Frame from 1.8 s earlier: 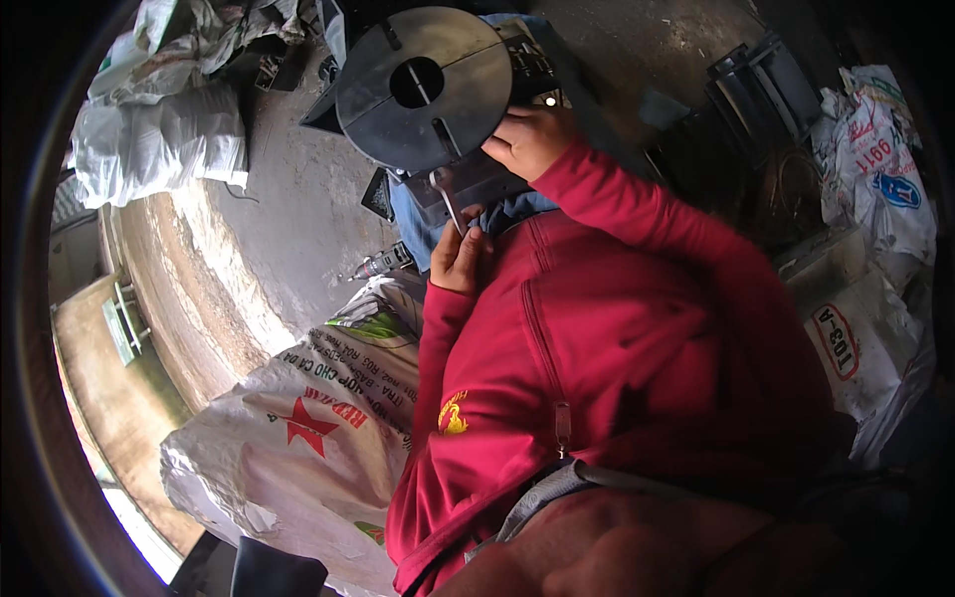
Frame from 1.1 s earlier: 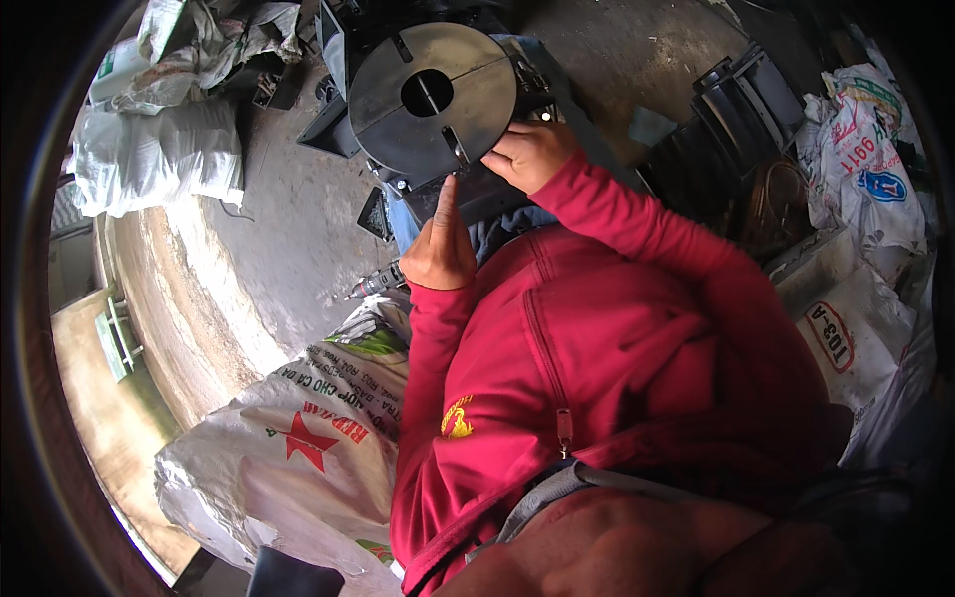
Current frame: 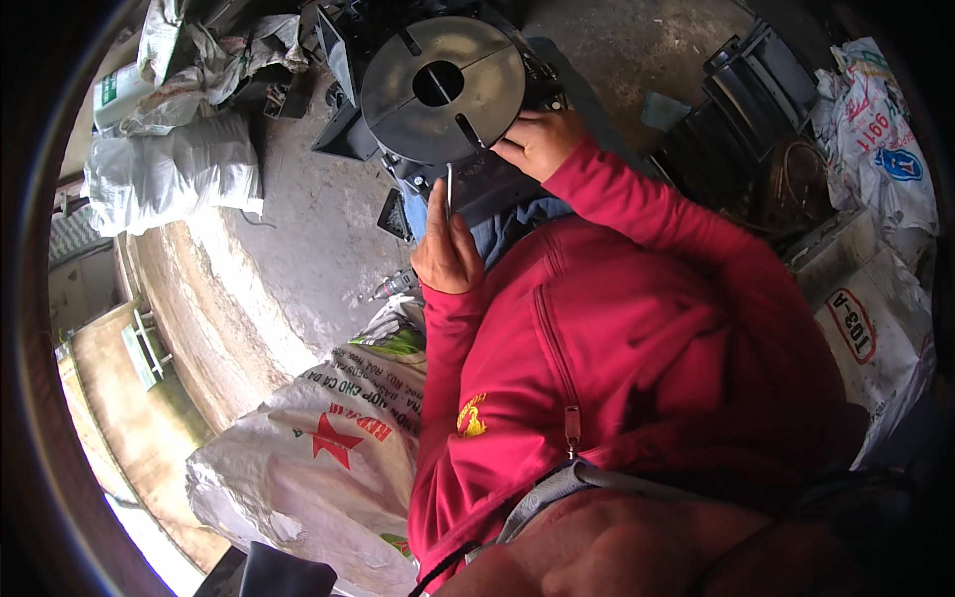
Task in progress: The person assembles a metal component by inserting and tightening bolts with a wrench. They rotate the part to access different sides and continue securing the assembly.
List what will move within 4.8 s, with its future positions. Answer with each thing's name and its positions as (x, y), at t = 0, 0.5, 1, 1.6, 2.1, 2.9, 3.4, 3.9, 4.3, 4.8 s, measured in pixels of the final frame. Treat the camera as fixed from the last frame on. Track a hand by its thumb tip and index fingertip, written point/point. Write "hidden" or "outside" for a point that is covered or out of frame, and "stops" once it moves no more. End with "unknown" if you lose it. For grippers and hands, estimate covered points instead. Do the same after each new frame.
black metal assembly with slotted disc: (455, 119) (449, 122) (450, 117) (486, 111) (498, 119) (444, 120) stops
silver combination wrench: (449, 185) (472, 154) (477, 230) (535, 208) stops
slim dark metal tool: hidden hidden hidden hidden hidden (467, 181) (454, 178) (469, 164) (451, 163) (454, 171)
left hand: (449, 217)/(437, 184) (461, 199)/(453, 159) (471, 243)/(481, 231) (371, 202)/(374, 196) (410, 226)/(411, 230) (468, 227)/(449, 190) (454, 215)/(435, 179) (464, 212)/(448, 177) (451, 207)/(436, 171) (453, 206)/(440, 170)
right hand: (486, 144)/(492, 138) (482, 140)/(487, 131) (481, 138)/(486, 127) (510, 130)/(502, 108) (510, 137)/(502, 118) (479, 142)/(482, 130) (477, 142)/(483, 133) (477, 147)/(480, 139) (476, 138)/(478, 128) (501, 144)/(489, 129)

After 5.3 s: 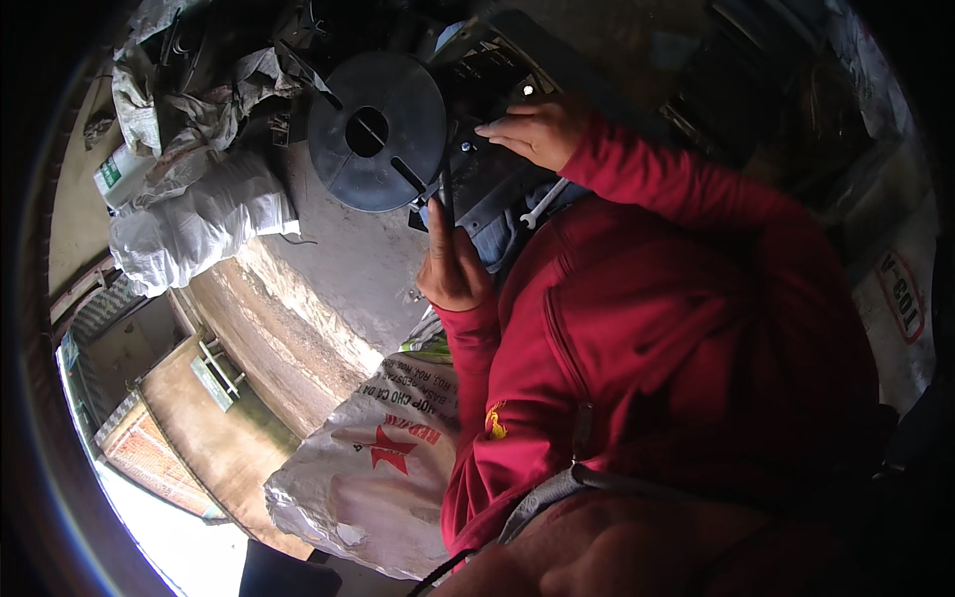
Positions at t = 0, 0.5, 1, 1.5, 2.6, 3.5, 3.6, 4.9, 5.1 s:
black metal assembly with slotted disc: (424, 134) (422, 136) (449, 121) (435, 123) (444, 71) (417, 127) stops
slim dark metal tool: (448, 191) (462, 182) (375, 209) hidden hidden hidden hidden hidden hidden
handful of silver bolts and nuts: hidden hidden hidden hidden hidden (609, 104) (609, 124) (516, 193) (518, 198)
left hand: (465, 219)/(439, 191) (468, 222)/(445, 191) (380, 229)/(390, 212) (336, 255)/(361, 190) (473, 101)/(470, 113) (483, 207)/(475, 193) (496, 209)/(483, 193) (480, 216)/(465, 192) (496, 213)/(490, 197)
right hand: (493, 142)/(478, 130) (503, 136)/(489, 126) (537, 147)/(529, 162) (499, 119)/(505, 152) outside/(493, 2) (581, 28)/(539, 54) (594, 64)/(550, 94) (480, 163)/(461, 186) (483, 175)/(462, 195)

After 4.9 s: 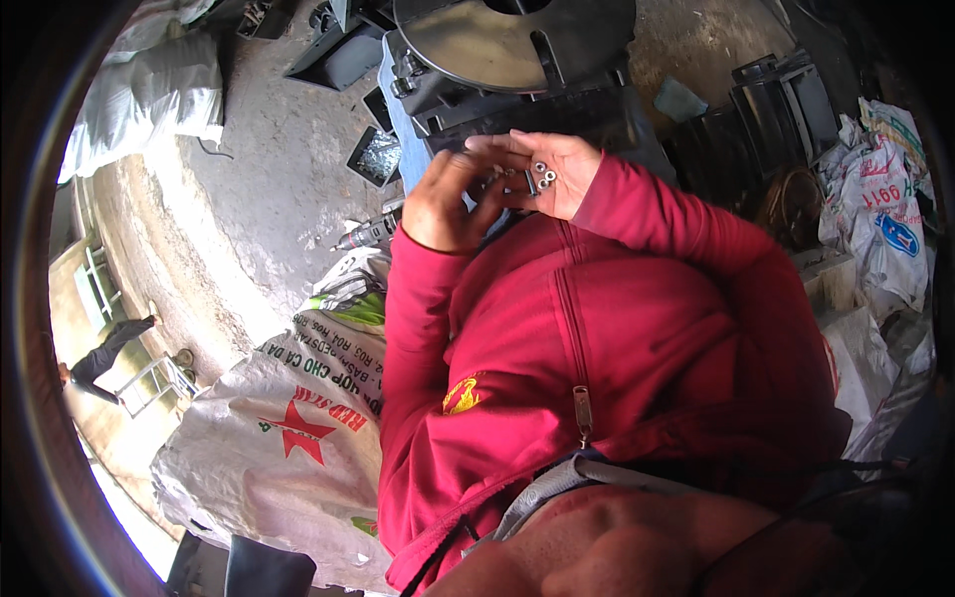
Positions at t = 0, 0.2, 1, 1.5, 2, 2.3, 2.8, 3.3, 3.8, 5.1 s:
small silver bolt: (491, 178) hidden hidden hidden hidden hidden hidden (366, 155) (400, 134) (437, 152)
left hand: (492, 186)/(491, 155) (511, 190)/(515, 171) (429, 140)/(384, 93) (454, 137)/(406, 50) (453, 138)/(408, 51) (456, 141)/(411, 60) (433, 147)/(388, 76) (373, 161)/(370, 149) (407, 145)/(387, 129) (433, 162)/(434, 141)
right hand: (516, 132)/(477, 146) (513, 144)/(473, 155) (486, 134)/(484, 139) (480, 127)/(485, 139) (468, 128)/(474, 141) (475, 125)/(492, 143) (471, 109)/(516, 146) (464, 115)/(501, 139) (468, 118)/(497, 138) (474, 119)/(461, 137)

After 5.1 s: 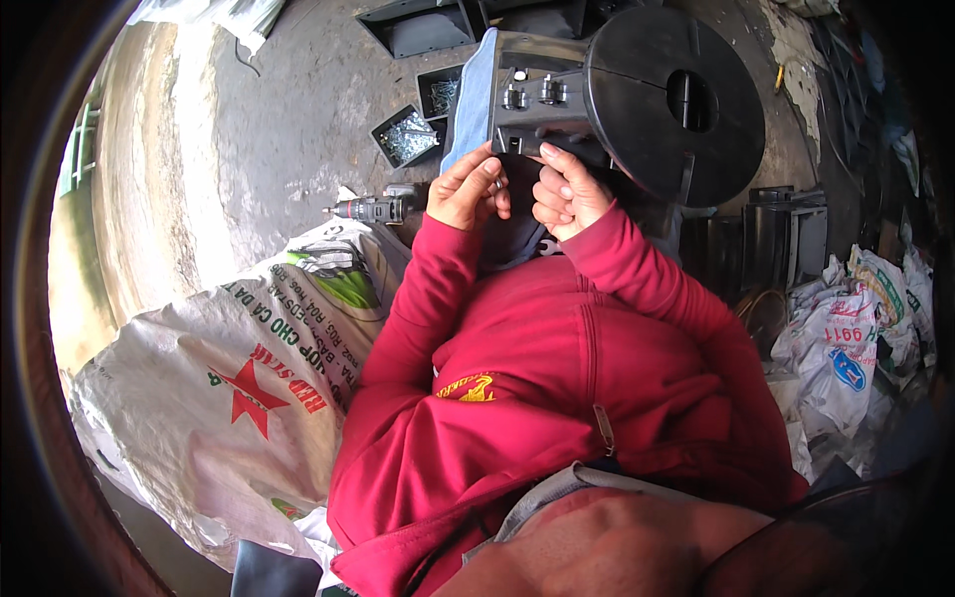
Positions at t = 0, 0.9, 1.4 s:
small silver bolt: (494, 158) (483, 147) (489, 131)
left hand: (488, 166)/(494, 146) (478, 153)/(481, 139) (488, 144)/(475, 123)
right hand: (547, 146)/(525, 155) (545, 139)/(564, 176) (539, 140)/(558, 171)

